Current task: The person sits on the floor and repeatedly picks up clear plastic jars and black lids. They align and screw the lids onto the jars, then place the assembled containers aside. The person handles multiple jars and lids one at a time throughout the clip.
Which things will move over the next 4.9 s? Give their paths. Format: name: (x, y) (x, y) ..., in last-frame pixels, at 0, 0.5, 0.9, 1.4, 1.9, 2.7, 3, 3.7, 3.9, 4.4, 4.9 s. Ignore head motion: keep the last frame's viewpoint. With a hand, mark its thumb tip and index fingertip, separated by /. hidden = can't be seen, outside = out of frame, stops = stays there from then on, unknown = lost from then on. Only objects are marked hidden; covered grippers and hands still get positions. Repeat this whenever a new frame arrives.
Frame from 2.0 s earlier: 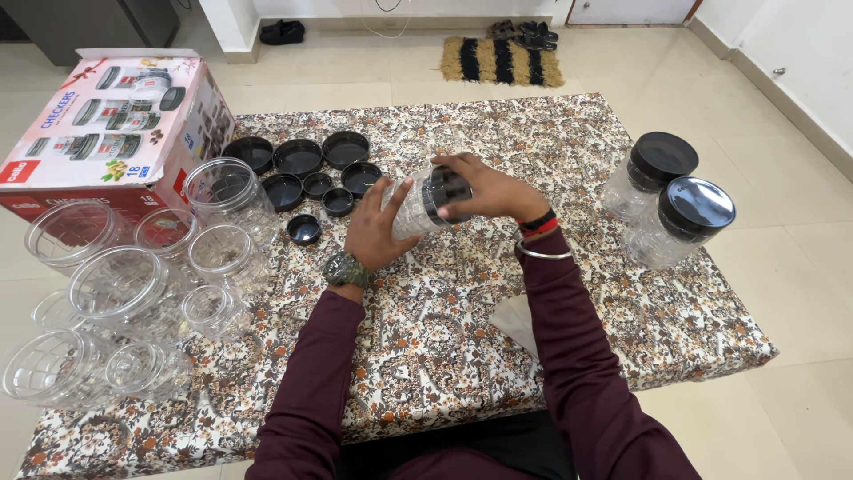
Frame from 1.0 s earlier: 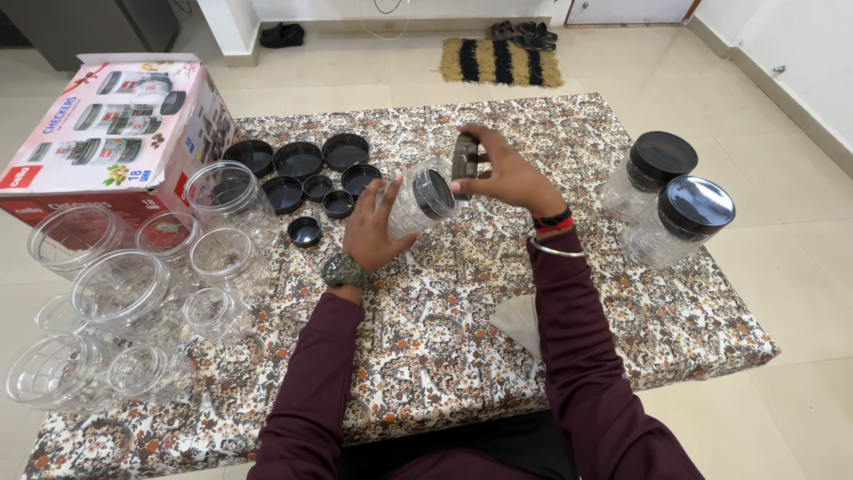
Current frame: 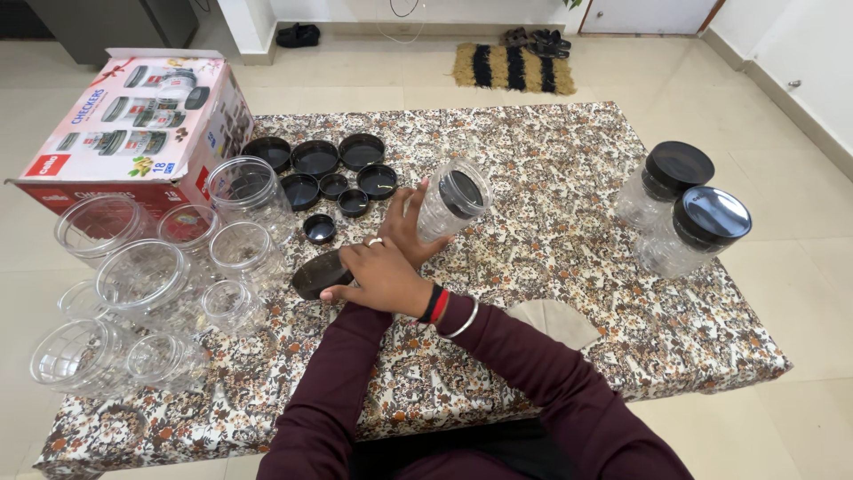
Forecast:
large clear plastic jar: (450, 201) (451, 200) (451, 202) (448, 203) (441, 188) (453, 190) (442, 187) (290, 329) (233, 358) (207, 364) (207, 364)
small clear plastic jar: hidden hidden hidden hidden (443, 190) (448, 194) (450, 195) (454, 199) stops
small black lid: (461, 193) (461, 192) (463, 194) (468, 193) (471, 205) (471, 213) (471, 216) (474, 211) (472, 210) (472, 211) (485, 207)
left hand: (453, 240)/(423, 181) (454, 239)/(422, 180) (452, 241)/(415, 186) (451, 240)/(424, 184) (447, 217)/(414, 179) (469, 234)/(418, 170) (465, 233)/(414, 173) (238, 377)/(306, 332) (181, 409)/(277, 360) (208, 413)/(279, 374) (427, 289)/(403, 248)
right hand: (325, 298)/(350, 265) (323, 291)/(337, 256) (333, 258)/(348, 237) (453, 198)/(477, 157) (496, 183)/(467, 180) (500, 194)/(457, 189) (498, 193)/(465, 189) (500, 194)/(471, 189) (498, 193)/(473, 190) (498, 192)/(476, 190) (508, 190)/(482, 187)

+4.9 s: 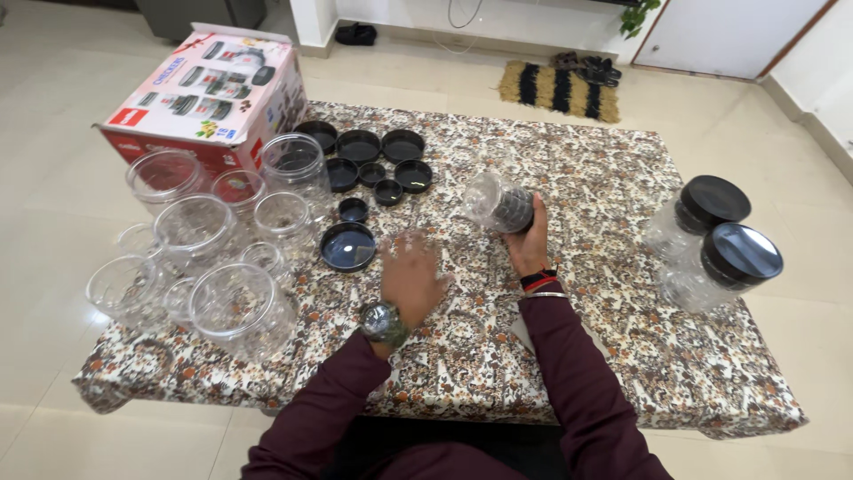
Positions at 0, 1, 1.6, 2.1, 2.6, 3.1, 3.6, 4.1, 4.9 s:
large black lid: (348, 247) (384, 93) (360, 101) (348, 114) stops
small clear plastic jar: (492, 200) (495, 196) (499, 199) (499, 198) (502, 197) (478, 210) (472, 206) (476, 209) (479, 211)
small black lid: (516, 211) (521, 204) (525, 205) (526, 204) (536, 203) (506, 212) (501, 205) (504, 210) (506, 212)
left hand: (450, 276)/(433, 235) (405, 102)/(402, 106) (395, 94)/(385, 108) (432, 73)/(423, 54) (499, 214)/(501, 171) (478, 237)/(483, 186) stops
right hand: (541, 196)/(516, 192) (545, 189)/(520, 188) (548, 188)/(521, 189) (549, 186)/(524, 187) (535, 192)/(544, 184) (492, 210)/(510, 191) (507, 207)/(508, 183) (496, 219)/(503, 191) (515, 201)/(521, 183)

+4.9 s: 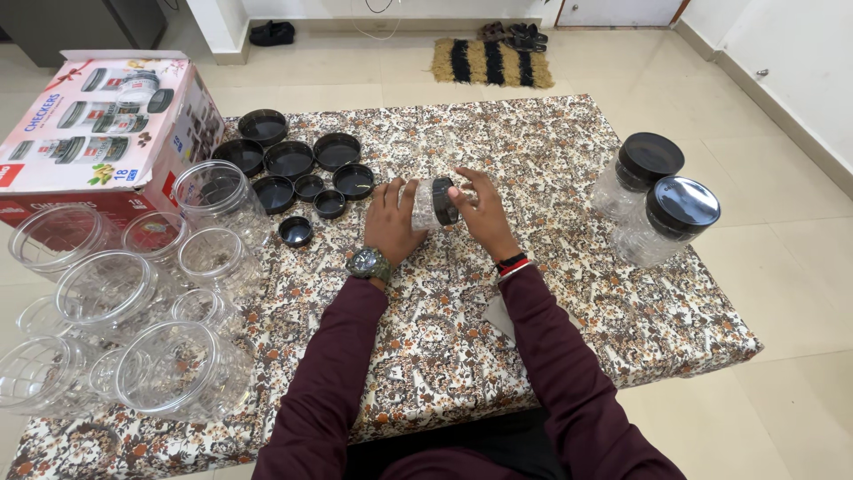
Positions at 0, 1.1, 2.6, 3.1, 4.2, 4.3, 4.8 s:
small clear plastic jar: (418, 205) (411, 198) (293, 237) (288, 229) (279, 234) stops
small black lid: (445, 201) (470, 189) (459, 199) (459, 200) (447, 190) (446, 189) (411, 177)
left hand: (424, 232)/(414, 180) (427, 223)/(390, 173) (321, 257)/(257, 251) (308, 249)/(251, 243) (399, 231)/(377, 238) (400, 230)/(380, 236) (401, 228)/(385, 236)
right hand: (451, 189)/(455, 169) (467, 202)/(473, 165) (463, 200)/(464, 172) (463, 201)/(463, 174) (455, 201)/(467, 191) (453, 202)/(466, 193) (415, 189)/(427, 181)

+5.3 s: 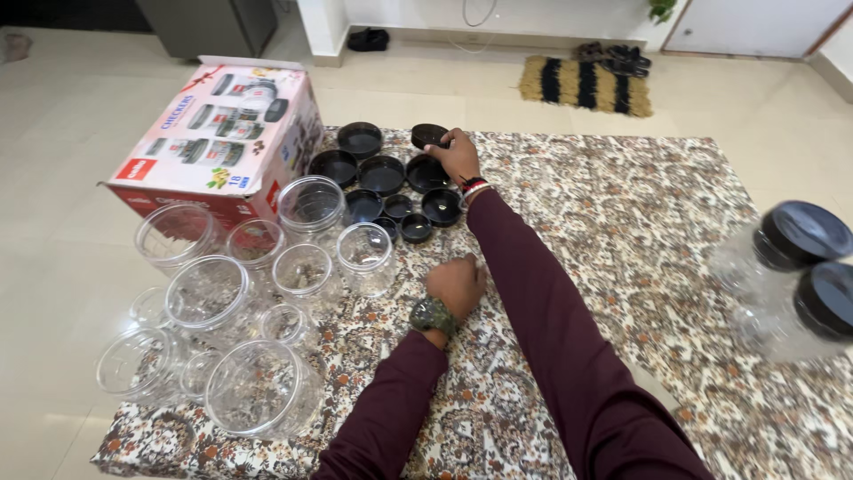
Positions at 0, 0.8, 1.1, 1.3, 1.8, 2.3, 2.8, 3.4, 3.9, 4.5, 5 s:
small black lid: (429, 136) (395, 149) stops
large clear plastic jar: (745, 261) (745, 261) (745, 261) (745, 261) (731, 262) (659, 235) (521, 254) (511, 246) (502, 238) stops
large black lid: (805, 233) (805, 233) (805, 233) (805, 233) (781, 224) (699, 204) (547, 217) (542, 217) (544, 233) stops
left hand: (482, 269)/(469, 270) (480, 263)/(463, 265) (482, 264)/(463, 269) (482, 266)/(463, 271) (485, 268)/(466, 272) (487, 265)/(468, 270) (519, 287)/(489, 218) (513, 278)/(484, 212) (493, 268)/(487, 212) stops
right hand: (422, 143)/(442, 138) (459, 168)/(470, 149) (562, 188)/(581, 161) (623, 191)/(649, 158) (728, 224)/(791, 219) (664, 218)/(717, 184) (520, 238)/(550, 184) (517, 238)/(538, 189) (526, 238)/(539, 191) (523, 237)/(537, 192) (521, 248)/(532, 196)

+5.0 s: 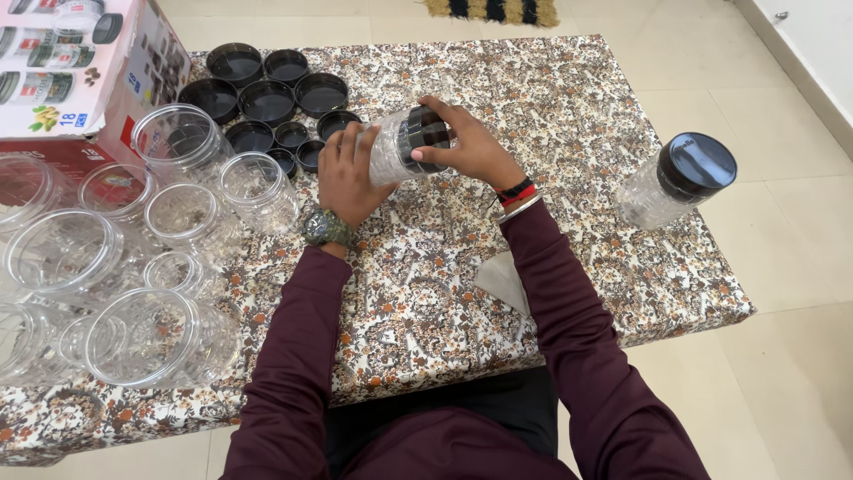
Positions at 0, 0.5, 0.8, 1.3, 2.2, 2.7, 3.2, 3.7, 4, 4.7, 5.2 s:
large clear plastic jar: (392, 148) (391, 150) (376, 150) (390, 151) (393, 151) (392, 150) (381, 128) (387, 127) (440, 155) (428, 151) (427, 150)
large black lid: (426, 139) (425, 139) (406, 143) (422, 145) (423, 141) (425, 141) (460, 97) (442, 121) (374, 140) (354, 154) (341, 158)
small clear jar with black lid: hidden hidden hidden hidden hidden hidden (390, 122) (392, 119) (450, 153) (437, 148) (436, 148)
left hand: (397, 184)/(375, 121) (395, 183)/(375, 119) (392, 185)/(361, 119) (393, 185)/(373, 121) (393, 187)/(371, 121) (395, 186)/(370, 121) (394, 169)/(346, 109) (410, 167)/(342, 108) (450, 197)/(396, 131) (437, 192)/(384, 130) (439, 192)/(385, 129)
right hand: (413, 155)/(422, 98) (417, 166)/(420, 102) (402, 187)/(384, 143) (406, 150)/(419, 102) (407, 153)/(417, 90) (415, 175)/(409, 102) (453, 109)/(473, 57) (429, 137)/(450, 132) (397, 173)/(404, 146) (375, 190)/(377, 165) (367, 192)/(365, 169)

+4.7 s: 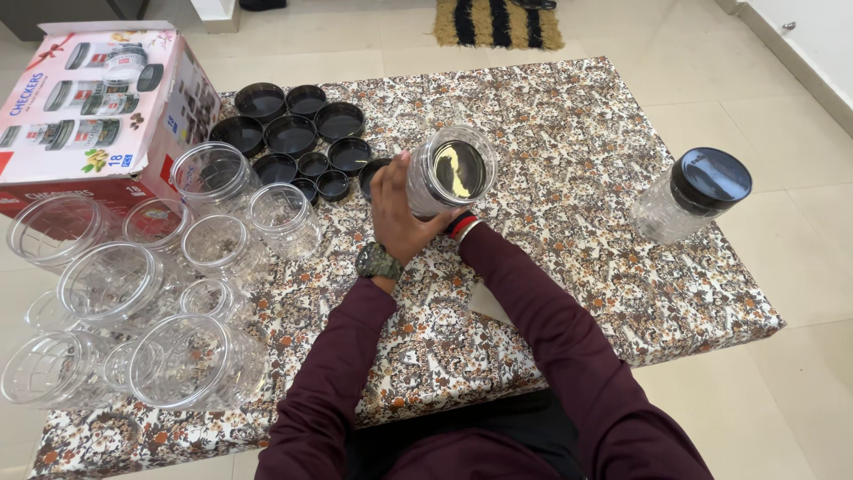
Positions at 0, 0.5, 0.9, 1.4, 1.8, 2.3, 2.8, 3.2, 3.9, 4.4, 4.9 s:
large clear plastic jar: (446, 173) (446, 173) (431, 164) (416, 161) (429, 179) (450, 159) (448, 161) (428, 145) (390, 152) (377, 171) (369, 193)
small clear jar with black lid: (454, 171) (454, 170) (437, 160) (426, 159) (438, 182) (460, 173) (458, 174) (451, 173) (481, 164) stops
left hand: (456, 212)/(405, 156) (457, 212)/(405, 155) (445, 201)/(387, 148) (421, 194)/(385, 144) (412, 196)/(429, 160) (445, 194)/(398, 153) (475, 202)/(425, 157) (457, 188)/(408, 150) (401, 177)/(384, 164) (362, 198)/(399, 181) (342, 222)/(398, 200)
right hand: (395, 212)/(397, 188) (387, 214)/(385, 192) (400, 191)/(398, 170) (486, 127)/(476, 131) (487, 169)/(479, 149) (505, 166)/(464, 162) (513, 169)/(461, 167) (498, 168)/(458, 169) (523, 155)/(488, 155) stops

